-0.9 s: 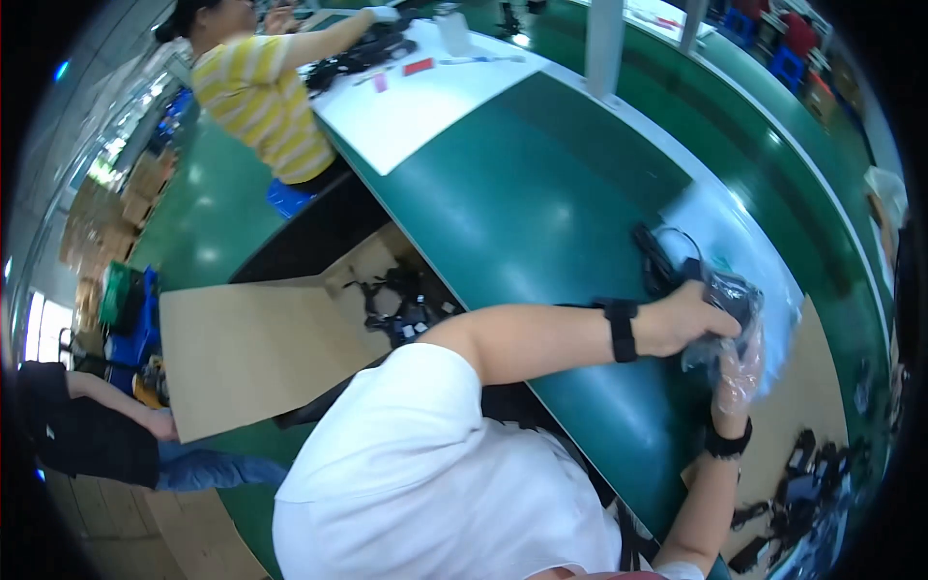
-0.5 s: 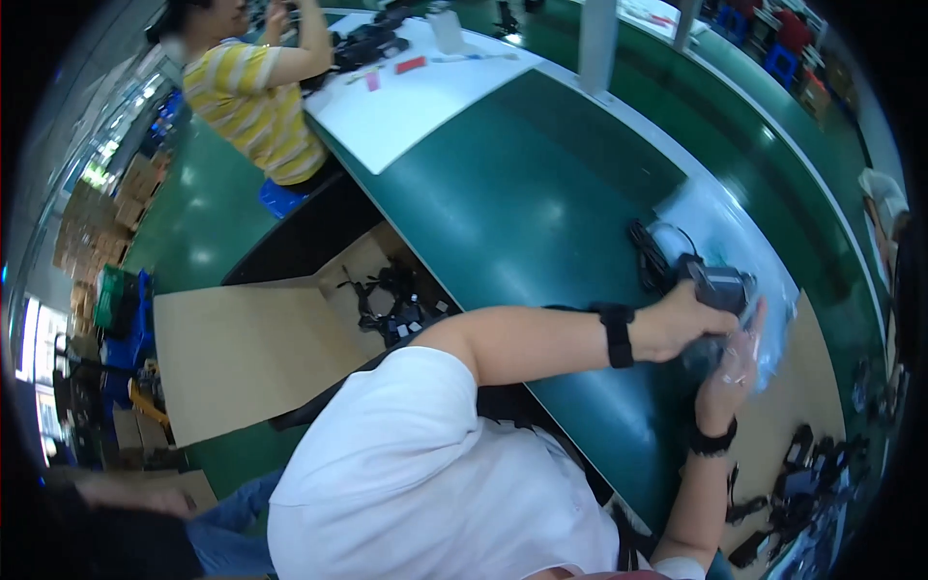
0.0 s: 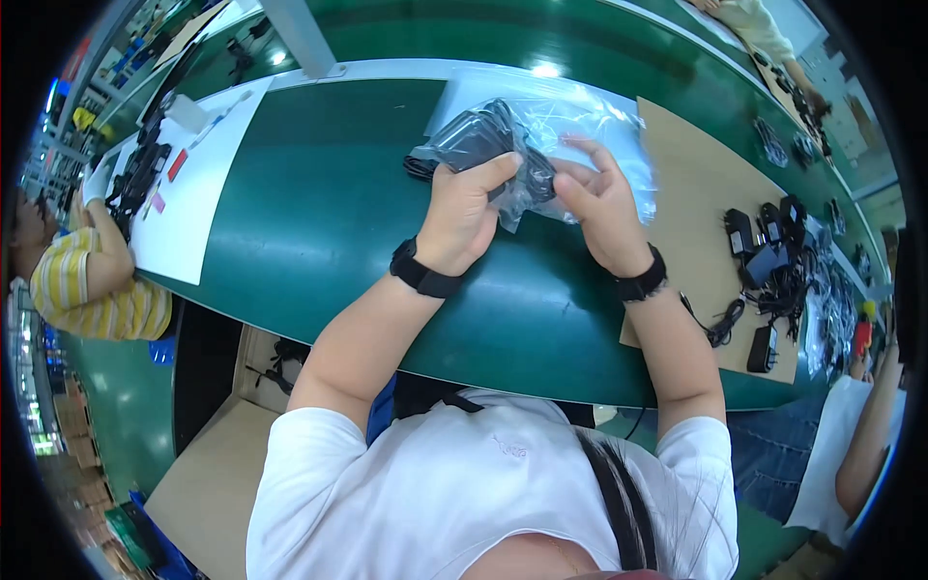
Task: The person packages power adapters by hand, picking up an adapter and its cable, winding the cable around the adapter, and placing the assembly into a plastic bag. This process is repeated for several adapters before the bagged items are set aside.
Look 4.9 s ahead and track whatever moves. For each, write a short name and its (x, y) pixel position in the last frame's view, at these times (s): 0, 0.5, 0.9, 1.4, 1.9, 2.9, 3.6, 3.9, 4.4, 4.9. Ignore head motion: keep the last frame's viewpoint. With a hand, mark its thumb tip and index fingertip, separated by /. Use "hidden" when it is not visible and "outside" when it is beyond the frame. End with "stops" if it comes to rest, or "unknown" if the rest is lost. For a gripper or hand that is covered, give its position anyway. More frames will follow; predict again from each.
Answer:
black power adapter with coiled cable: (486, 152) (499, 143) (508, 148) (553, 161) (573, 191) (542, 180) (625, 38) (694, 77) stops
clear plastic bag: (500, 157) (553, 136) (589, 129) (588, 147) (576, 184) (546, 175) (624, 37) (694, 77) stops
black power adapter with coiled cable: (764, 264) (764, 264) (764, 264) (764, 264) (764, 264) (764, 264) (764, 264) (806, 241) (879, 192) (636, 18)
left hand: (511, 151)/(509, 132) (524, 161)/(525, 131) (520, 157)/(519, 121) (522, 152)/(514, 109) (525, 166)/(525, 170) (497, 142)/(491, 161) (409, 146)/(407, 145) (436, 150)/(438, 150) (483, 142)/(486, 137) outside
right hand: (575, 169)/(566, 136) (611, 166)/(578, 132) (656, 138)/(630, 107) (561, 170)/(558, 153) (592, 155)/(553, 168) (553, 173)/(534, 136) (605, 54)/(610, 33) (777, 280)/(764, 236) (885, 180)/(887, 184) (618, 186)/(685, 70)

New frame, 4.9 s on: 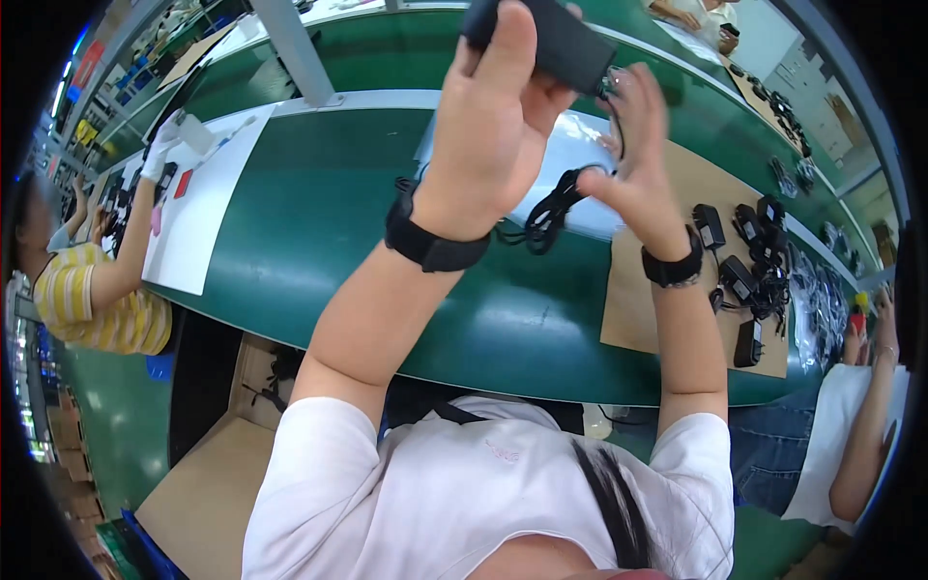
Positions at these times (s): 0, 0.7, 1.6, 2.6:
black power adapter with coiled cable: (548, 39) (491, 179) (489, 188) (468, 207)
left hand: (516, 31)/(543, 21) (530, 202)/(478, 159) (526, 205)/(475, 161) (512, 229)/(459, 172)
right hand: (565, 182)/(620, 77) (544, 170)/(539, 153) (528, 207)/(526, 165) (530, 189)/(503, 188)

